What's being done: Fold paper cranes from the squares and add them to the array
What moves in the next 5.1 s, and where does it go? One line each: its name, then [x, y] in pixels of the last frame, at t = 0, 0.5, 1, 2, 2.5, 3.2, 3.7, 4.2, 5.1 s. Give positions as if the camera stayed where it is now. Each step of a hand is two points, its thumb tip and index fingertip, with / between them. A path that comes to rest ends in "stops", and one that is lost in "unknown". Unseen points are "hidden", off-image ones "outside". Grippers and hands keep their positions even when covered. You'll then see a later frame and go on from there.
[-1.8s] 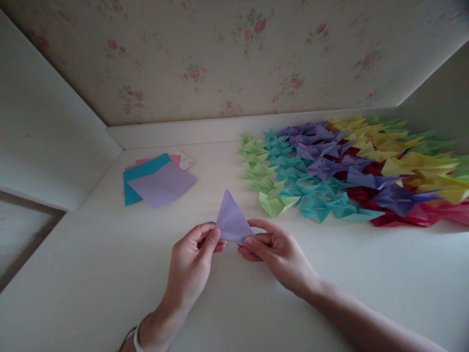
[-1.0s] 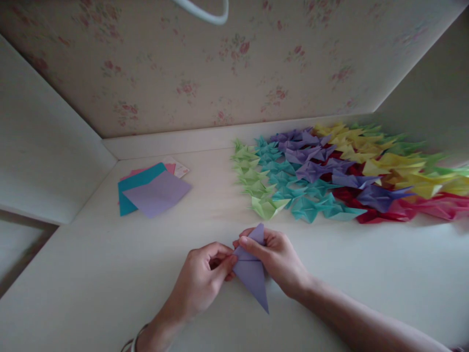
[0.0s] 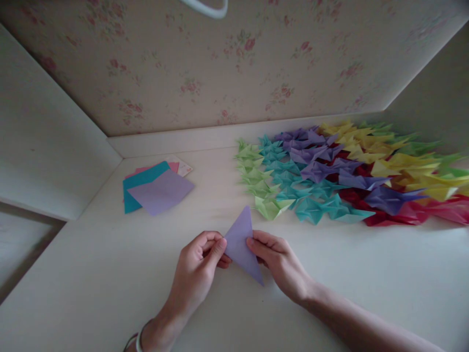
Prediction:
folded purple origami paper: [242, 243] [232, 259] [228, 239] [239, 249] [232, 252] [236, 252] [238, 256] [237, 255] [234, 264]
left hand: [227, 239]/[227, 245] [220, 237]/[222, 247] [215, 232]/[218, 241] [231, 250]/[227, 232] [247, 264]/[242, 239] [246, 264]/[243, 240] [248, 267]/[240, 230] [254, 271]/[246, 229] [235, 261]/[238, 232]
right hand: [243, 239]/[249, 255] [229, 267]/[238, 277] [231, 267]/[237, 282] [243, 240]/[240, 256] [240, 252]/[235, 233] [243, 255]/[234, 231] [248, 246]/[233, 242] [241, 257]/[233, 233] [251, 263]/[233, 252]

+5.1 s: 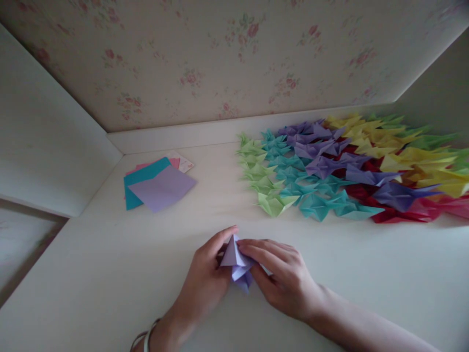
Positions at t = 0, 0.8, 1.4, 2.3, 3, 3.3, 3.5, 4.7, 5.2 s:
folded purple origami paper: [237, 261] [252, 262] [244, 257] [236, 257] [242, 262] [250, 261] [251, 261] [247, 267] [248, 273]
left hand: [238, 258]/[241, 229] [230, 263]/[240, 236] [231, 239]/[229, 233] [227, 234]/[226, 233] [234, 241]/[235, 237] [240, 248]/[242, 240] [238, 243]/[244, 238] [234, 238]/[240, 251] [245, 248]/[242, 253]
right hand: [254, 260]/[236, 249] [268, 245]/[250, 244] [260, 239]/[245, 224] [251, 249]/[247, 260] [250, 239]/[245, 252] [248, 247]/[240, 248] [246, 248]/[243, 253] [247, 243]/[246, 237] [247, 240]/[247, 250]

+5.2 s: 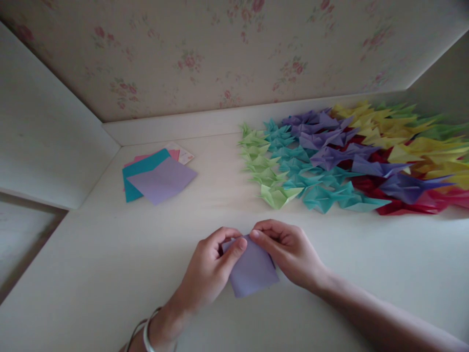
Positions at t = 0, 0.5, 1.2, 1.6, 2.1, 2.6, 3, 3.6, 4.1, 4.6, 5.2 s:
folded purple origami paper: [251, 265] [243, 256] [244, 265] [249, 275] [244, 277] [242, 268] [234, 259] [233, 260] [236, 238] stops
left hand: [247, 240]/[244, 245] [240, 233]/[237, 249] [235, 231]/[236, 250] [240, 237]/[243, 252] [241, 238]/[238, 258] [232, 234]/[232, 251] [228, 224]/[224, 234] [230, 224]/[228, 227] [239, 246]/[233, 220] [238, 237]/[239, 230] [246, 249]/[239, 227]
right hand: [250, 233]/[250, 242] [247, 235]/[248, 243] [245, 236]/[249, 254] [242, 249]/[242, 256] [239, 261]/[240, 250] [235, 278]/[235, 255] [237, 300]/[228, 240] [250, 255]/[238, 245] [258, 230]/[249, 226] [260, 239]/[248, 222] [255, 228]/[249, 233]

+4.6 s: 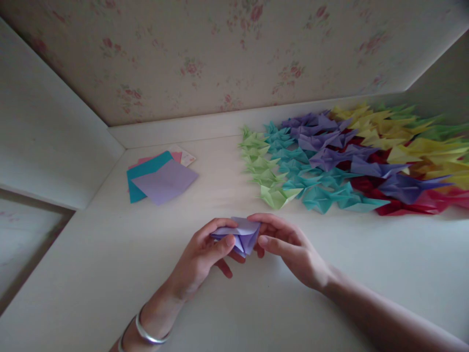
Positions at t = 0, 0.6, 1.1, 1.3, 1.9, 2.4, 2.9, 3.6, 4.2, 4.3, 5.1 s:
folded purple origami paper: [238, 236] [238, 234] [238, 231] [238, 232] [238, 237] [249, 253] [251, 257] [246, 250] [246, 247] [246, 246] [245, 242]
left hand: [238, 235]/[239, 229] [246, 247]/[239, 226] [242, 242]/[238, 226] [244, 243]/[239, 226] [247, 249]/[243, 229] [242, 239]/[249, 237] [237, 240]/[236, 246] [239, 246]/[249, 246] stops
right hand: [259, 238]/[248, 221] [254, 227]/[249, 232] [251, 244]/[243, 226] [252, 242]/[242, 226] [252, 236]/[248, 242] [258, 234]/[253, 242] [257, 236]/[253, 242] [251, 249]/[248, 249] [250, 252]/[247, 253] stops

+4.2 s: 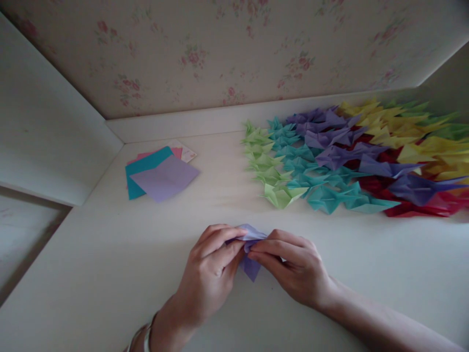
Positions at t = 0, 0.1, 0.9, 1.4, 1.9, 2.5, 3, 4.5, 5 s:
left hand: [241, 245]/[253, 242] [242, 245]/[253, 242] [241, 246]/[254, 245] [238, 243]/[253, 244] [239, 242]/[248, 240] [236, 245]/[248, 246] [239, 248]/[250, 247] [233, 245]/[236, 242] [234, 247]/[241, 237]
right hand: [254, 254]/[251, 255] [254, 254]/[250, 255] [254, 250]/[250, 256] [257, 246]/[250, 246] [260, 244]/[255, 256] [258, 248]/[252, 259] [257, 250]/[255, 261] [267, 239]/[262, 239] [262, 244]/[251, 237]

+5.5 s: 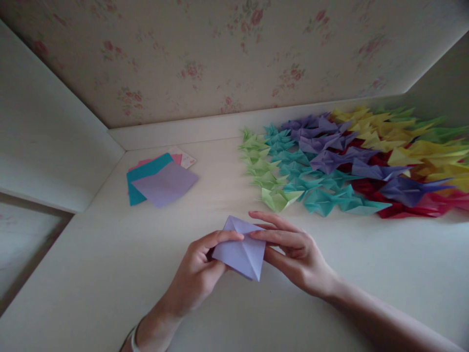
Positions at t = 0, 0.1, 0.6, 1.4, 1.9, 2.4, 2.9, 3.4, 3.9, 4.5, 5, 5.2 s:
folded purple origami paper: [241, 248] [243, 252] [249, 265] [248, 263] [249, 254] [244, 251] [245, 247] [236, 246] [244, 249] [251, 255] [255, 251] [255, 250]
left hand: [227, 263]/[244, 241] [228, 264]/[245, 246] [244, 273]/[249, 252] [227, 269]/[252, 260] [239, 264]/[255, 249] [236, 254]/[255, 248] [237, 256]/[258, 257] [240, 255]/[251, 242] [247, 256]/[256, 245] [247, 248]/[253, 269] [254, 257]/[260, 269] [255, 256]/[252, 276]
right hand: [260, 248]/[248, 238] [260, 255]/[247, 246] [261, 276]/[251, 257] [259, 270]/[242, 270] [258, 262]/[244, 258] [252, 268]/[239, 266] [252, 278]/[240, 279] [253, 266]/[245, 255] [259, 248]/[250, 248] [257, 238]/[254, 249] [259, 235]/[259, 244] [260, 233]/[261, 244]

